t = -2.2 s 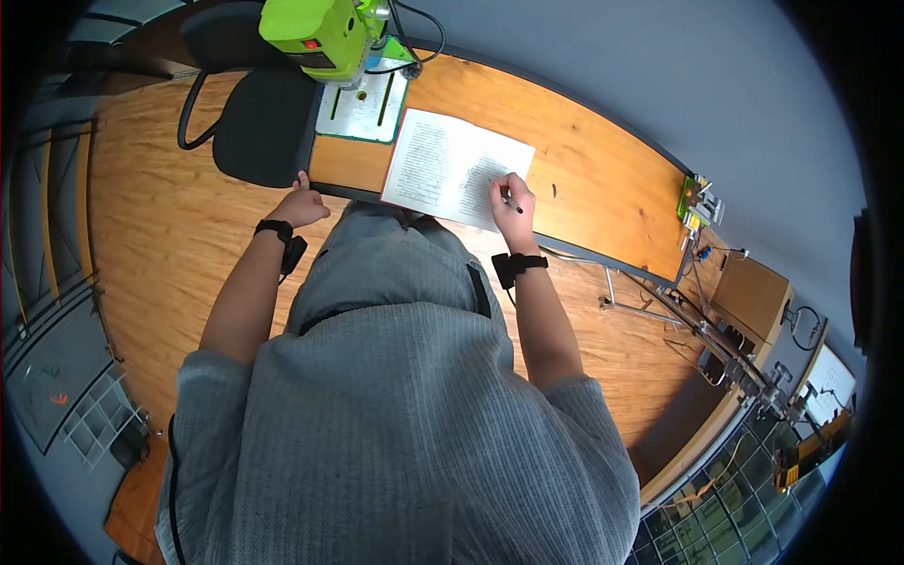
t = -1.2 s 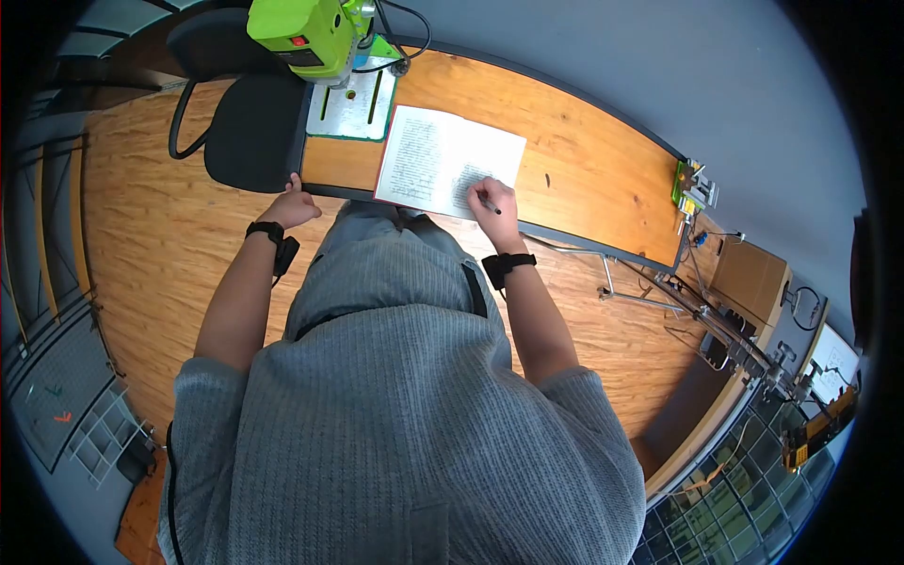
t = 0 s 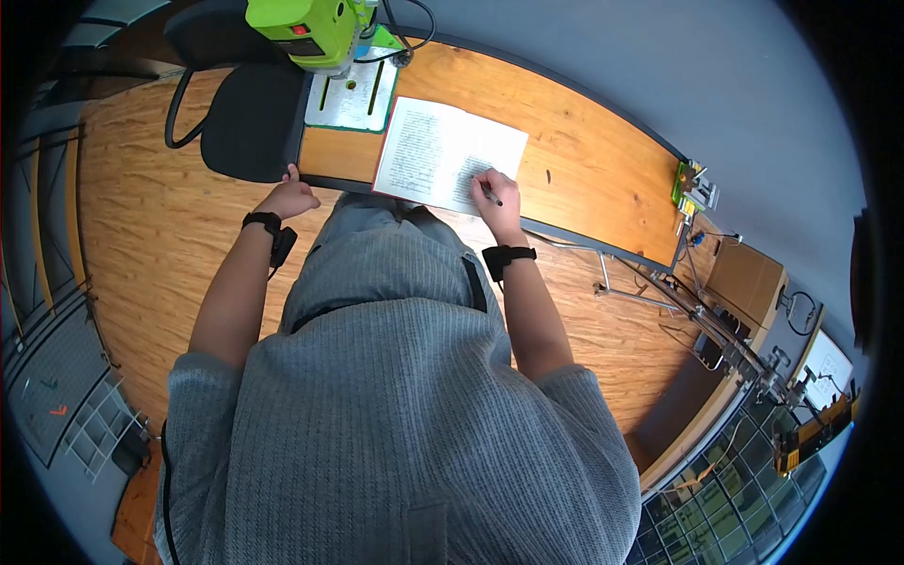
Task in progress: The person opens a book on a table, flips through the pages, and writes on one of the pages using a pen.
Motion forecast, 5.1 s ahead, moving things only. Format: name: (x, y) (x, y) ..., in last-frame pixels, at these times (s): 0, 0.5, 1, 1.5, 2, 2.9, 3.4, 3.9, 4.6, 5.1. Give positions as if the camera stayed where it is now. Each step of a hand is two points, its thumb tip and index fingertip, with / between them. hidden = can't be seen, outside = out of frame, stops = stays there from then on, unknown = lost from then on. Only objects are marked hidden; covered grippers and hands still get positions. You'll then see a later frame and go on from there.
black and gray pen: (490, 194) (494, 191) (491, 196) (494, 195) (513, 205) (481, 152) (480, 153) (479, 153) (486, 153) (486, 151)
right hand: (476, 182)/(480, 183) (476, 182)/(481, 182) (479, 182)/(484, 182) (480, 186)/(485, 186) (499, 184)/(504, 184) (467, 144)/(472, 144) stops

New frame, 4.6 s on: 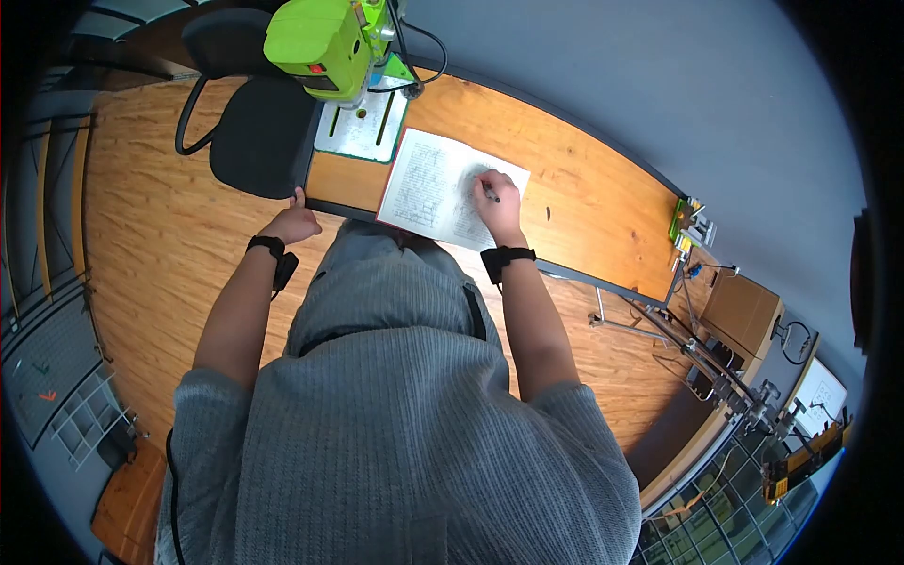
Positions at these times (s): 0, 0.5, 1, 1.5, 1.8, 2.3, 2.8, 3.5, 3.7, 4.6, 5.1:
black and gray pen: (489, 191) (489, 189) (491, 191) (493, 189) (497, 189) (495, 188) (495, 189) (500, 189) (498, 189) (515, 223) (497, 212)
right hand: (477, 183)/(481, 181) (477, 183)/(480, 181) (480, 182)/(484, 180) (481, 181)/(484, 179) (485, 180)/(488, 179) (482, 180)/(485, 179) (485, 181)/(489, 179) (488, 180)/(491, 179) (489, 179)/(492, 179) (504, 203)/(508, 201) (481, 199)/(487, 198)

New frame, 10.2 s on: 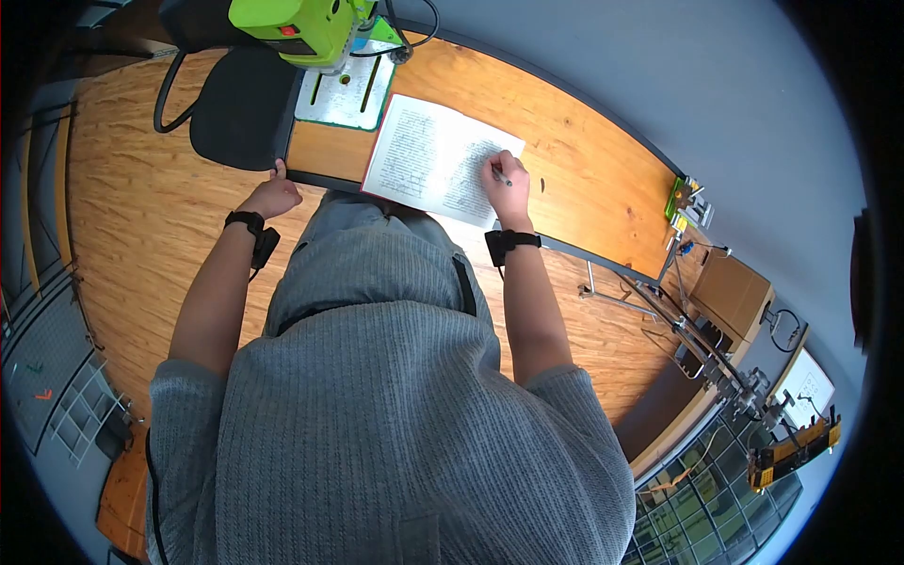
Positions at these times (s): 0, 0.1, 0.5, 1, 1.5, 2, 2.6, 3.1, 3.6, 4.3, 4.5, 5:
black and gray pen: (500, 175) (502, 178) (529, 189) (507, 220) (504, 217) (501, 208) (494, 210) (502, 207) (502, 210) (523, 217) (513, 229) (499, 225)
right hand: (488, 163)/(494, 164) (488, 165)/(495, 166) (518, 159)/(523, 156) (499, 198)/(498, 198) (497, 196)/(495, 195) (488, 192)/(488, 192) (485, 196)/(487, 197) (489, 196)/(493, 197) (495, 196)/(498, 198) (514, 194)/(520, 191) (507, 207)/(507, 207) (487, 209)/(486, 210)

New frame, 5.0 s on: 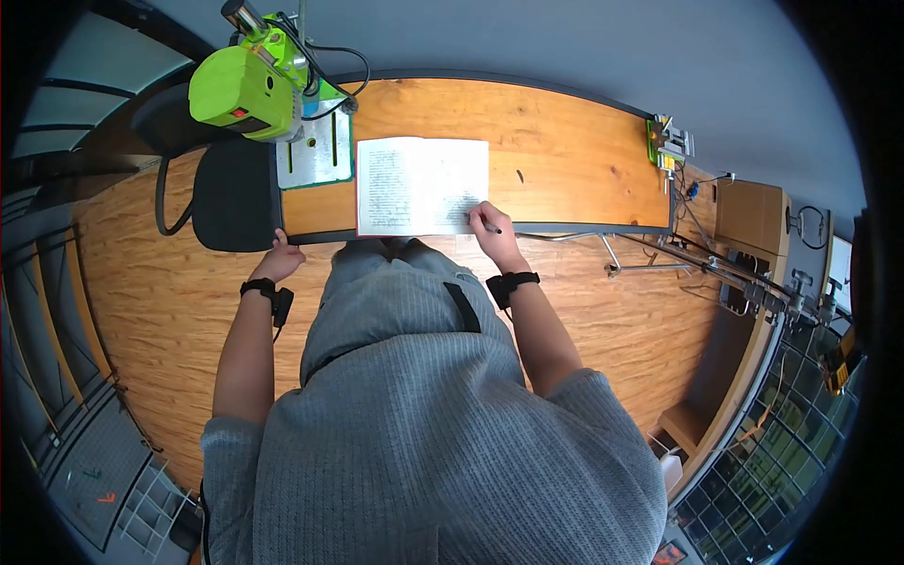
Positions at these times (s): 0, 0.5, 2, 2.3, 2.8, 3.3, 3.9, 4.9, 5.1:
black and gray pen: (489, 225) (492, 223) (508, 228) (486, 224) (483, 222) (486, 217) (486, 219) (509, 233) (509, 228)
right hand: (472, 214)/(472, 216) (480, 211)/(481, 212) (492, 211)/(490, 211) (469, 212)/(468, 214) (468, 211)/(470, 210) (475, 207)/(479, 207) (474, 207)/(477, 208) (496, 215)/(500, 210) (490, 212)/(493, 208)

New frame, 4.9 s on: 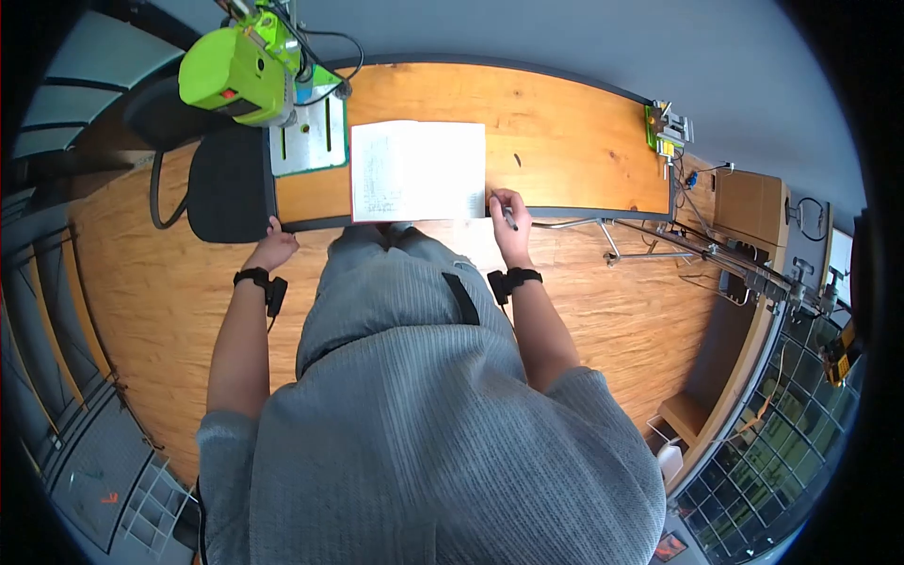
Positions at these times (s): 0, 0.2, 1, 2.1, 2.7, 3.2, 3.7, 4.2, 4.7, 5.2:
black and gray pen: (507, 216) (507, 212) (497, 164) (496, 164) (507, 173) (493, 159) (494, 156) (496, 155) (497, 156) (500, 179)
right hand: (494, 199)/(497, 193) (488, 195)/(491, 192) (478, 159)/(480, 160) (479, 162)/(481, 162) (497, 156)/(496, 151) (475, 151)/(475, 152) (480, 148)/(480, 151) (482, 146)/(483, 149) (482, 148)/(483, 151) (498, 171)/(495, 163)

